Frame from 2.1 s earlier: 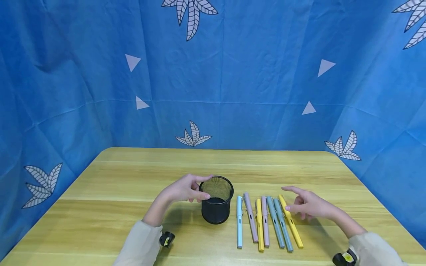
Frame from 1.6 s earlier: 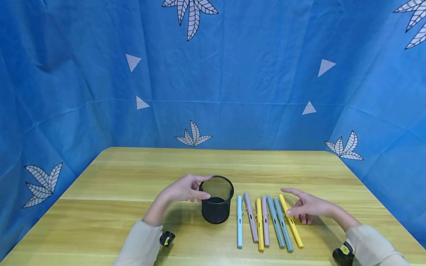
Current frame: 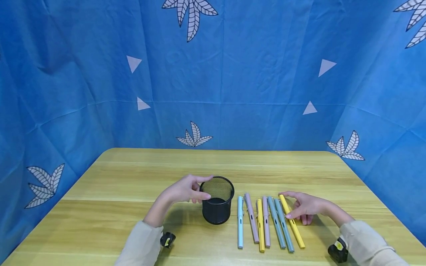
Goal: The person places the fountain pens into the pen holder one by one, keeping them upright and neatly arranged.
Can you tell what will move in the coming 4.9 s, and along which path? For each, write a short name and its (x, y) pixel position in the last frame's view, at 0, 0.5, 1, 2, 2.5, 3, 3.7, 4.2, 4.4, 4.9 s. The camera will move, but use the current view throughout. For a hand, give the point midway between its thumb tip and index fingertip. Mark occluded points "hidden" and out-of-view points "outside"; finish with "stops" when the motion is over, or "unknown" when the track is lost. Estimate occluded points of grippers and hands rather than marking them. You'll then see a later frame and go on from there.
yellow fountain pen: (292, 222) (293, 221) (295, 219) (291, 206) (285, 201) (278, 198) (262, 185) (250, 178) (246, 174) (234, 175)
right hand: (283, 203) (284, 203) (287, 202) (284, 188) (280, 182) (272, 178) (264, 164) (256, 157) (253, 154) (243, 156)

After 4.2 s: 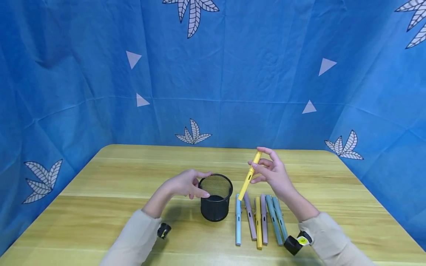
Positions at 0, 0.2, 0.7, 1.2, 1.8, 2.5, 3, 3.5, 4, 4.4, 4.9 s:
yellow fountain pen: (250, 177) (245, 173) (234, 173) (225, 179) (220, 184) (218, 192) stops
right hand: (255, 156) (253, 152) (243, 154) (233, 161) (224, 166) (218, 174) (216, 179) (216, 178) (219, 175) (219, 176) (223, 178)

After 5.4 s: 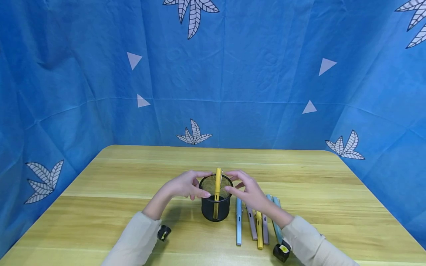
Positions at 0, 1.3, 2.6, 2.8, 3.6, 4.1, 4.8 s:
right hand: (227, 180) (240, 182) (257, 187) (260, 188) (270, 188) (274, 191) (274, 196)

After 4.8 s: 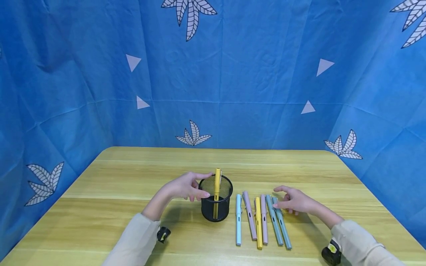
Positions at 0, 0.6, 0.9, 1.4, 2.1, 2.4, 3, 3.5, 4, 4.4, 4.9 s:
gray-blue fountain pen: (282, 223) (282, 223) (282, 222) (283, 221) (284, 220) (284, 218) (293, 216) (286, 206) (277, 195) (271, 185) (265, 174)
right hand: (273, 196) (275, 202) (274, 202) (274, 203) (277, 204) (279, 201) (279, 195) (275, 190) (273, 179) (269, 168) (267, 159)

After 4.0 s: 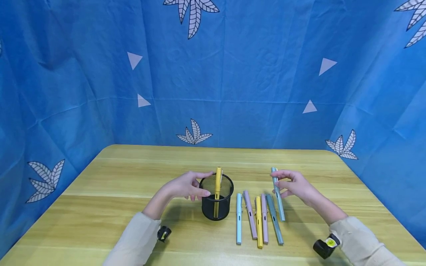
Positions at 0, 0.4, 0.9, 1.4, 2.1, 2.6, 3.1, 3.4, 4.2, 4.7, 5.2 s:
gray-blue fountain pen: (278, 194) (272, 184) (266, 174) (255, 171) (241, 175) (231, 177) (228, 182) (226, 186) (222, 194) stops
right hand: (274, 178) (271, 167) (268, 158) (261, 153) (251, 158) (239, 161) (232, 168) (231, 172) (229, 178) (230, 176) (235, 177)

